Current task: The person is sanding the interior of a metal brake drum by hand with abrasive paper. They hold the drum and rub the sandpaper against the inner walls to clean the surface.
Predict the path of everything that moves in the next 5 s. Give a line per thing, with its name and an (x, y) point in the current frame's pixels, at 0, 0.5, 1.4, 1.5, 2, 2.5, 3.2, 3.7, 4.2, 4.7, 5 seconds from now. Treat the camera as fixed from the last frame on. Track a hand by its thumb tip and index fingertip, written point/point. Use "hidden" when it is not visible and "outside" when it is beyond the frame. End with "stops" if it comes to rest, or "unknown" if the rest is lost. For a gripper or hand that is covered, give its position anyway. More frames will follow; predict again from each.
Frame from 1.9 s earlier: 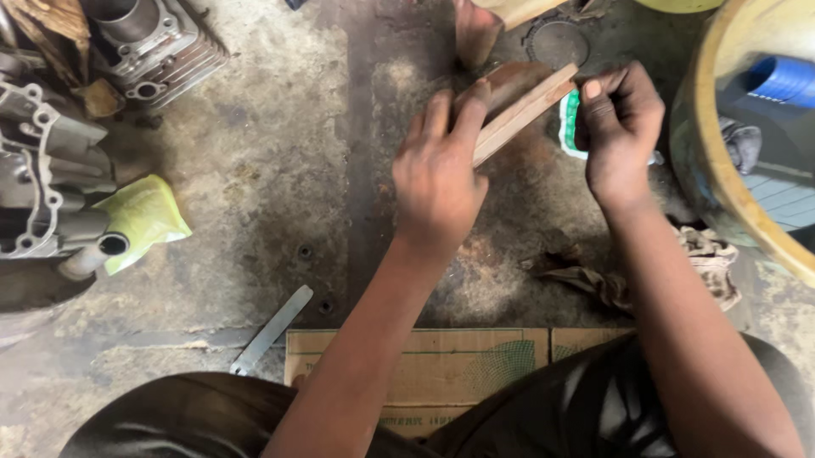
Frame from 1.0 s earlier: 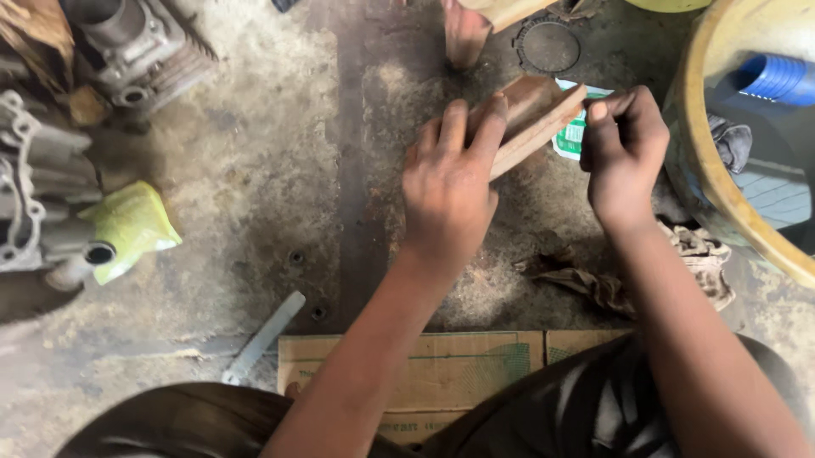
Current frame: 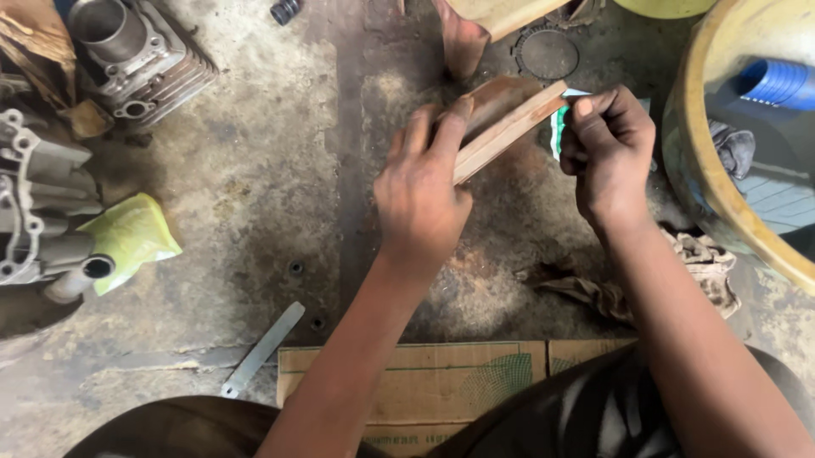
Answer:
rusty metal brake drum: (498, 125) (500, 121) (496, 135) (490, 129) (489, 131) (498, 131) (503, 137) (503, 129) (497, 136) stops
small folded piece of sandpaper: (570, 100) (563, 92) (567, 105) (561, 98) (555, 88) (559, 89) (567, 96) (567, 90) (563, 105) (555, 112) (565, 110)
left hand: (451, 180)/(460, 94) (459, 170)/(469, 92) (457, 194)/(473, 93) (456, 191)/(476, 93) (451, 206)/(486, 86) (460, 207)/(505, 92) (461, 212)/(514, 96) (461, 214)/(513, 101) (455, 218)/(503, 103) (454, 215)/(503, 102) (458, 202)/(511, 98)
right hand: (583, 100)/(585, 119) (575, 86)/(580, 106) (576, 109)/(581, 123) (569, 103)/(573, 116) (564, 91)/(569, 107) (566, 91)/(575, 108) (575, 94)/(583, 115) (572, 83)/(579, 103) (573, 111)/(581, 130) (570, 114)/(583, 136) (575, 105)/(587, 129)

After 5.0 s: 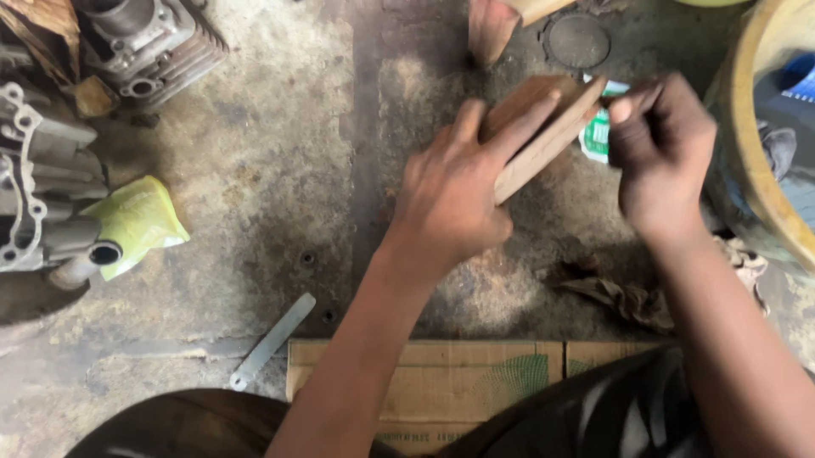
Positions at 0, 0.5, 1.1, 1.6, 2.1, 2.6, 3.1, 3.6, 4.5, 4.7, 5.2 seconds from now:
small folded piece of sandpaper: (606, 100) (603, 99) (603, 98) (612, 86) (606, 93) (607, 101) (612, 109) (610, 99) (615, 84) (615, 88) (609, 89)
left hand: (487, 196)/(555, 85) (486, 203)/(550, 88) (473, 197)/(544, 85) (482, 188)/(553, 84) (485, 188)/(560, 74) (480, 196)/(551, 85) (483, 197)/(567, 88) (486, 192)/(561, 85) (495, 210)/(488, 115) (505, 214)/(499, 129) (550, 210)/(513, 96)
right hand: (618, 95)/(628, 121) (617, 101)/(624, 123) (617, 101)/(629, 113) (628, 83)/(633, 102) (618, 83)/(627, 100) (621, 107)/(629, 133) (626, 111)/(632, 129) (618, 94)/(626, 115) (627, 84)/(633, 109) (626, 88)/(631, 112) (621, 89)/(626, 106)

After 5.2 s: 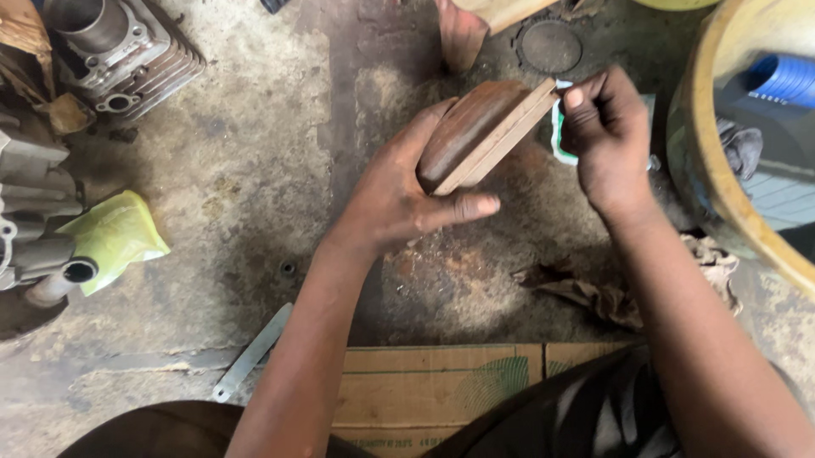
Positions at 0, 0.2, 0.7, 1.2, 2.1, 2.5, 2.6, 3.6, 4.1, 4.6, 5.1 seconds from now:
rusty metal brake drum: (485, 135) (481, 134) (481, 129) (486, 138) (497, 140) (500, 139) (498, 138) (505, 143) (502, 137) (495, 144) (501, 150)
small folded piece of sandpaper: (560, 92) (551, 102) (555, 92) (557, 113) (566, 120) (566, 104) (568, 113) (570, 112) (568, 121) (562, 129) (569, 125)
left hand: (498, 214)/(464, 101) (492, 203)/(464, 103) (491, 191)/(462, 106) (496, 197)/(469, 105) (510, 202)/(482, 102) (513, 195)/(482, 112) (511, 194)/(479, 104) (517, 202)/(480, 114) (510, 200)/(475, 108) (507, 205)/(475, 106) (507, 212)/(472, 120)
right hand: (571, 92)/(578, 109) (567, 104)/(575, 124) (566, 91)/(575, 109) (576, 116)/(581, 132) (579, 120)/(589, 141) (576, 91)/(581, 114) (577, 111)/(589, 139) (576, 103)/(584, 134) (581, 117)/(586, 140) (576, 132)/(585, 157) (581, 121)/(585, 142)

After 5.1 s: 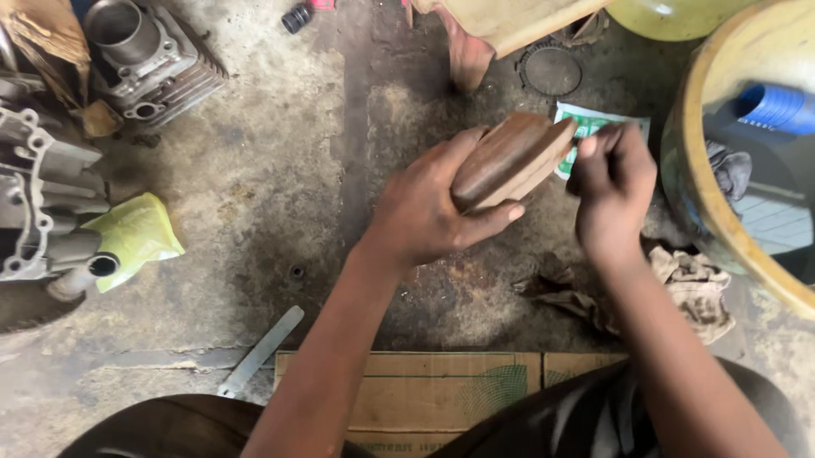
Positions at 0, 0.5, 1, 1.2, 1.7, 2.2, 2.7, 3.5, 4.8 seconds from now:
rusty metal brake drum: (512, 163) (511, 165) (503, 160) (498, 169) (508, 161) (484, 144) (486, 160) (531, 164) (492, 141)
small folded piece of sandpaper: (576, 141) (578, 136) (573, 129) (569, 150) (593, 113) (546, 113) (561, 117) (638, 98) (567, 114)
left hand: (517, 222)/(484, 134) (518, 222)/(485, 134) (505, 224)/(480, 137) (506, 218)/(482, 123) (512, 225)/(482, 126) (492, 204)/(465, 109) (450, 230)/(436, 134) (516, 242)/(508, 150) (495, 208)/(468, 119)
right hand: (587, 137)/(591, 157) (592, 125)/(590, 151) (584, 123)/(588, 150) (582, 151)/(587, 174) (604, 110)/(602, 125) (551, 120)/(550, 113) (575, 114)/(562, 126) (663, 82)/(628, 106) (562, 111)/(568, 112)

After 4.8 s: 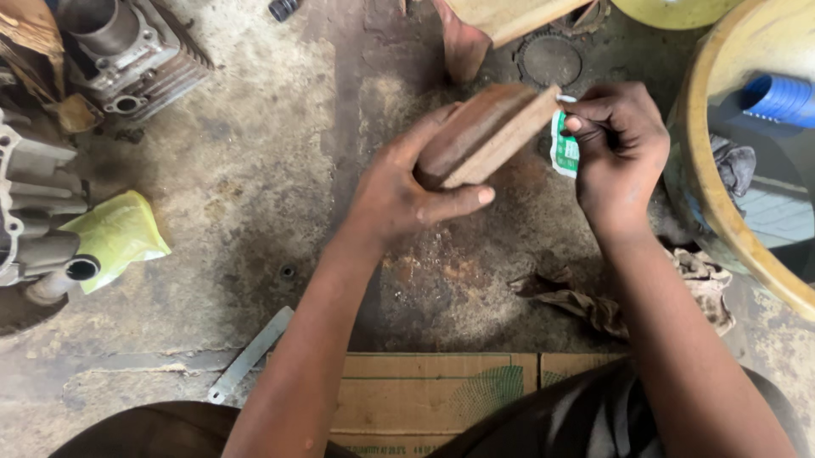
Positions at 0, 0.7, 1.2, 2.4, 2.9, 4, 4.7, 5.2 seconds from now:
rusty metal brake drum: (488, 137) (487, 144) (491, 142) (495, 143) (498, 144) (496, 147) (503, 153) (500, 146)
small folded piece of sandpaper: (564, 111) (561, 116) (566, 116) (573, 120) (569, 123) (574, 126) (576, 130) (574, 120)
left hand: (490, 206)/(464, 115) (493, 220)/(464, 121) (496, 218)/(471, 121) (499, 214)/(470, 113) (502, 216)/(468, 119) (497, 215)/(476, 112) (506, 222)/(481, 121) (503, 218)/(474, 122)
right hand: (559, 108)/(565, 109) (564, 108)/(567, 124) (567, 112)/(579, 126) (577, 126)/(588, 142) (570, 114)/(588, 131) (579, 129)/(598, 152) (581, 126)/(597, 146) (575, 124)/(590, 134)

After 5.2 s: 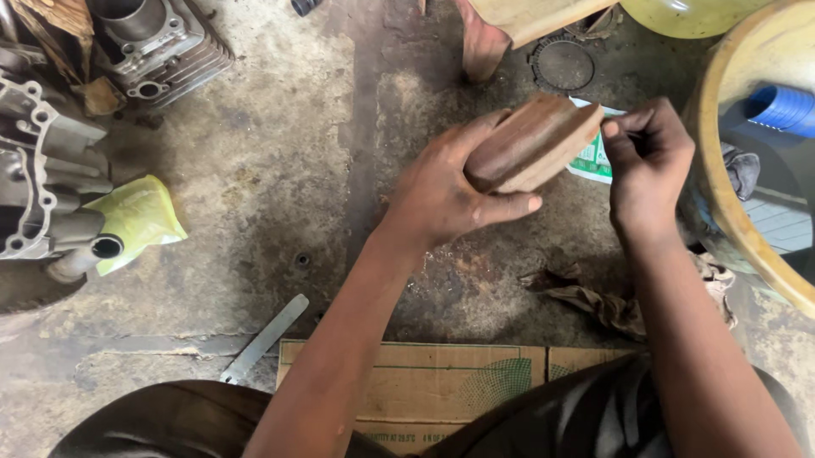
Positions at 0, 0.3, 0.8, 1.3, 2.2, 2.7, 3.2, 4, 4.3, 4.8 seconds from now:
rusty metal brake drum: (532, 146) (543, 160) (538, 150) (534, 150) (528, 148) (528, 153) (527, 172) (502, 146) stops
small folded piece of sandpaper: (602, 122) (615, 137) (612, 126) (605, 130) (632, 111) (604, 102) (600, 117) (608, 102) (626, 87) (607, 91)
left hand: (535, 217)/(505, 122) (541, 230)/(509, 131) (539, 224)/(507, 121) (537, 227)/(507, 130) (529, 217)/(500, 118) (497, 251)/(484, 110) (522, 247)/(503, 140) (477, 211)/(465, 102) (488, 172)/(446, 91) (493, 178)/(460, 99)
right hand: (603, 126)/(619, 136) (619, 136)/(626, 152) (613, 124)/(615, 134) (616, 123)/(615, 140) (650, 112)/(647, 112) (622, 98)/(628, 98) (623, 113)/(613, 113) (626, 102)/(625, 101) (644, 88)/(638, 98) (616, 98)/(614, 94)

